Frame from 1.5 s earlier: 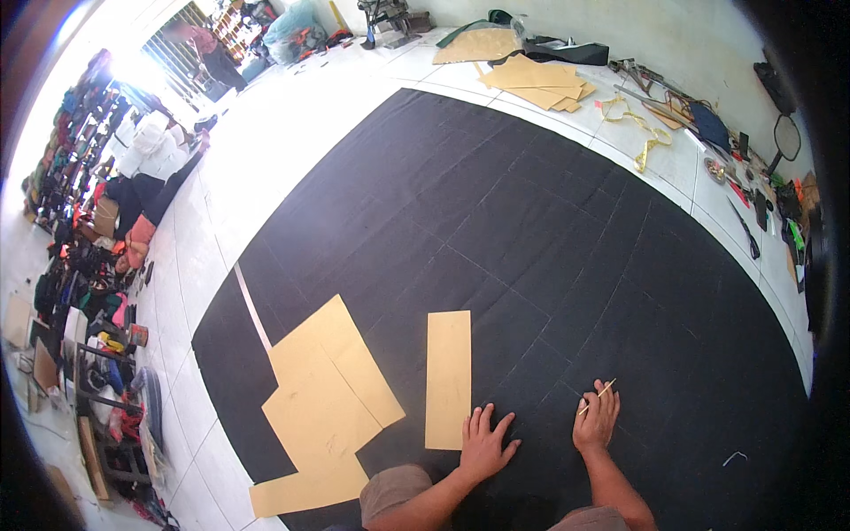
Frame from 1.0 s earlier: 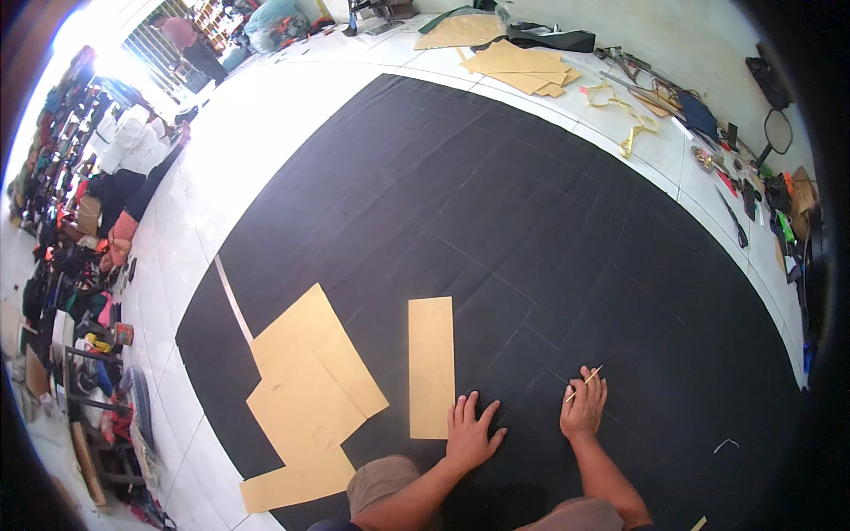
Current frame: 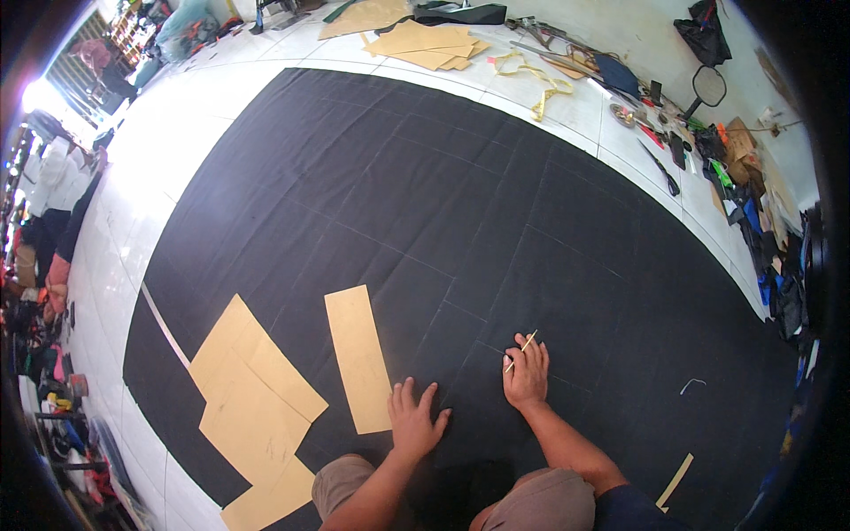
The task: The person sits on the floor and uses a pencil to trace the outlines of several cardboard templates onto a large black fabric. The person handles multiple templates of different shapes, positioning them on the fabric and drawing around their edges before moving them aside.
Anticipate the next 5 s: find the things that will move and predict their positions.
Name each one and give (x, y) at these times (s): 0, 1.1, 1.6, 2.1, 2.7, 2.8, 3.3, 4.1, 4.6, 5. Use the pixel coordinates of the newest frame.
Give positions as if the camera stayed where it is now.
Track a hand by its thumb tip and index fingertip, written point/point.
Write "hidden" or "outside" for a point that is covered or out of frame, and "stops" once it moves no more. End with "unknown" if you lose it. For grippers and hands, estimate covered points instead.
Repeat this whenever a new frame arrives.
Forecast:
yellow pencil: (521, 350) (522, 351) (521, 351) (519, 352) (524, 351) (528, 351) (507, 360) (506, 291) stops
narrow rectangular cardboard template: (360, 358) (360, 358) (360, 358) (363, 358) (396, 350) (410, 350) (428, 351) (493, 255) stops
left hand: (447, 411)/(433, 385) (440, 409)/(428, 385) (438, 407)/(424, 382) (434, 406)/(405, 381) (447, 409)/(427, 381) (453, 413)/(437, 382) (388, 391)/(367, 377) (399, 395)/(365, 380) stops
right hand: (508, 360)/(510, 353) (506, 360)/(510, 353) (506, 360)/(510, 352) (506, 360)/(510, 353) (511, 359)/(514, 350) (513, 359)/(517, 350) (491, 370)/(493, 362) (495, 303)/(492, 287) stops

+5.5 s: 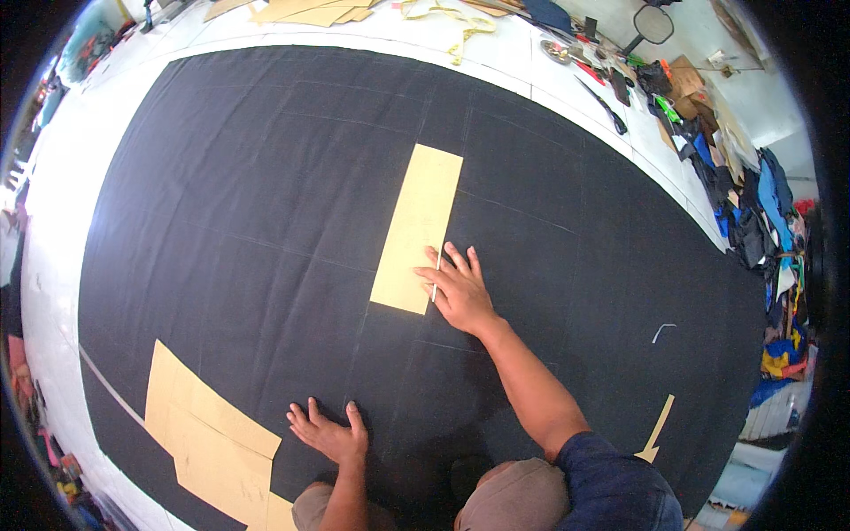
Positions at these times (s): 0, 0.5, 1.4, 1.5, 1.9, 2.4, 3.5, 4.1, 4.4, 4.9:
yellow pencil: (437, 275) (418, 276) (465, 379) (463, 375) (460, 375) (459, 381) (563, 460) (591, 481) (602, 489) (616, 499)
narrow rectangular cardboard template: (417, 228) (398, 242) (300, 248) stops
long tapered cardboard template: (279, 515) (279, 515) (279, 515) (279, 515) outside (234, 488) (222, 487) stops
short cardboard strip template: hidden hidden hidden hidden hidden hidden (603, 530) (603, 530) (603, 530) (603, 507)
left hand: (348, 406)/(307, 401) (355, 397)/(312, 393) (352, 391)/(311, 387) (337, 396)/(309, 389) (267, 489)/(259, 512) (249, 456)/(231, 461) (323, 511)/(298, 508) (287, 477)/(264, 474) (307, 484)/(272, 474) (308, 499)/(259, 483)
right hand: (427, 287)/(419, 270) (404, 290)/(405, 269) (449, 393)/(450, 381) (447, 390)/(448, 378) (444, 390)/(448, 377) (443, 397)/(447, 385) (553, 466)/(552, 454) outside/(634, 528) outside (602, 507)/(610, 500)

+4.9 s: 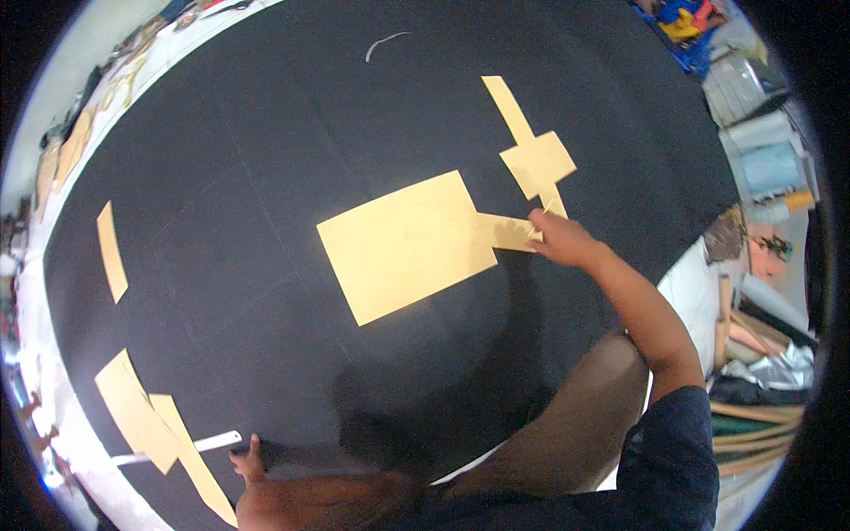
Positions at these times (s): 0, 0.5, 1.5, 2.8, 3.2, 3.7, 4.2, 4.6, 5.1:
yellow pencil: (543, 218) (455, 249) (459, 244) (502, 349) (524, 394) (537, 363) stops
large rectangular cardboard template: (408, 246) (403, 247) (399, 241) (444, 342) (467, 398) (463, 411) stops
short cardboard strip template: (494, 231) (494, 231) (514, 250) (564, 303) stops
left hand: (258, 438)/(225, 450) (363, 493)/(334, 496) (360, 474)/(334, 464) (380, 454)/(341, 434) (392, 450)/(367, 431) (432, 447)/(411, 421) stops
right hand: (533, 241)/(537, 225) (452, 274)/(448, 256) (450, 265)/(445, 235) (491, 354)/(492, 327) (515, 410)/(521, 400) (521, 381)/(524, 354) (522, 381)/(524, 356) (522, 384)/(526, 354) (522, 386)/(530, 369)

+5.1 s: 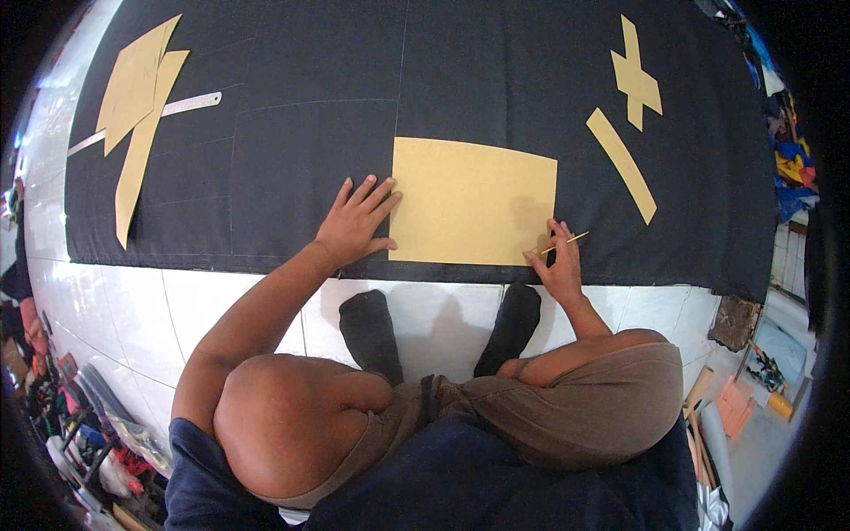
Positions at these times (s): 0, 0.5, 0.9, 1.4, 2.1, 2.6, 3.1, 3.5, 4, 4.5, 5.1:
yellow pencil: (563, 243) (577, 237) (561, 242) (565, 244) (565, 244) (564, 244) (564, 243) (563, 243) (562, 240) (559, 234) (559, 217)
right hand: (530, 255)/(548, 241) (542, 244)/(562, 238) (538, 253)/(547, 243) (540, 253)/(551, 250) (542, 253)/(551, 248) (542, 252)/(550, 249) (543, 253)/(551, 245) (543, 252)/(551, 248) (540, 251)/(548, 240) (538, 243)/(544, 229) (536, 228)/(545, 227)

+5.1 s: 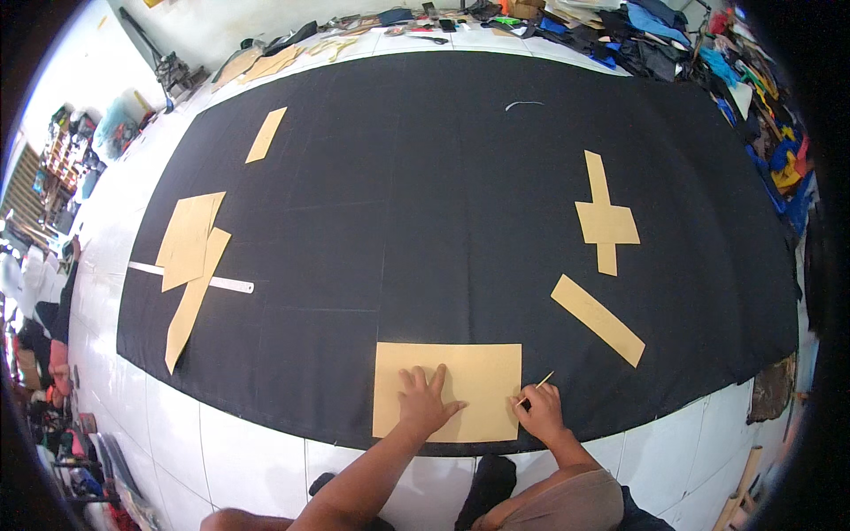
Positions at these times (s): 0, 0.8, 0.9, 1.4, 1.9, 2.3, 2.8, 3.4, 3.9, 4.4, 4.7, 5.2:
yellow pencil: (535, 388) (546, 392) (550, 473) outside (443, 328) (401, 343) (397, 343) (468, 343) (514, 346) (528, 344) stops
left hand: (464, 403)/(440, 366) (459, 405)/(441, 365) (456, 405)/(437, 365) (463, 404)/(445, 363) (468, 403)/(450, 363) (465, 401)/(441, 372) (461, 403)/(443, 377) (465, 406)/(447, 366) (462, 407)/(448, 365) (457, 406)/(466, 363) (455, 407)/(477, 366) (469, 415)/(476, 366)
right hand: (513, 401)/(522, 399) (582, 409)/(551, 437) (630, 524)/outside outside (437, 322)/(433, 319) (396, 343)/(395, 337) (391, 342)/(389, 337) (461, 346)/(460, 340) (506, 346)/(505, 342) (527, 342)/(524, 342) stops

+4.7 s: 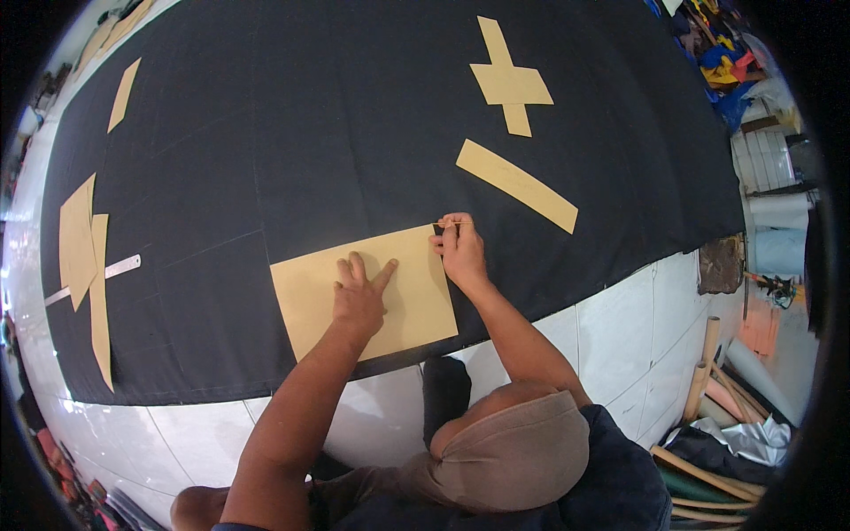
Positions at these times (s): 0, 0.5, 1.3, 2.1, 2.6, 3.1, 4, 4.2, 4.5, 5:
yellow pencil: (449, 223) (446, 226) (457, 323) (461, 337) (450, 308) (351, 370) (368, 363) (372, 361) (378, 359) (411, 346)
left hand: (381, 312)/(391, 261) (398, 318)/(390, 260) (397, 316)/(391, 257) (395, 316)/(389, 256) (394, 319)/(390, 257) (372, 315)/(392, 256) (371, 317)/(392, 256) (373, 317)/(395, 257) (375, 316)/(396, 254) (380, 311)/(398, 255)
right hand: (447, 221)/(444, 222) (445, 225)/(443, 224) (459, 332)/(457, 321) (463, 348)/(460, 340) (446, 318)/(444, 309) (352, 375)/(346, 370) (317, 379)/(317, 376) (328, 376)/(327, 371) (374, 365)/(372, 358) (410, 352)/(407, 345)

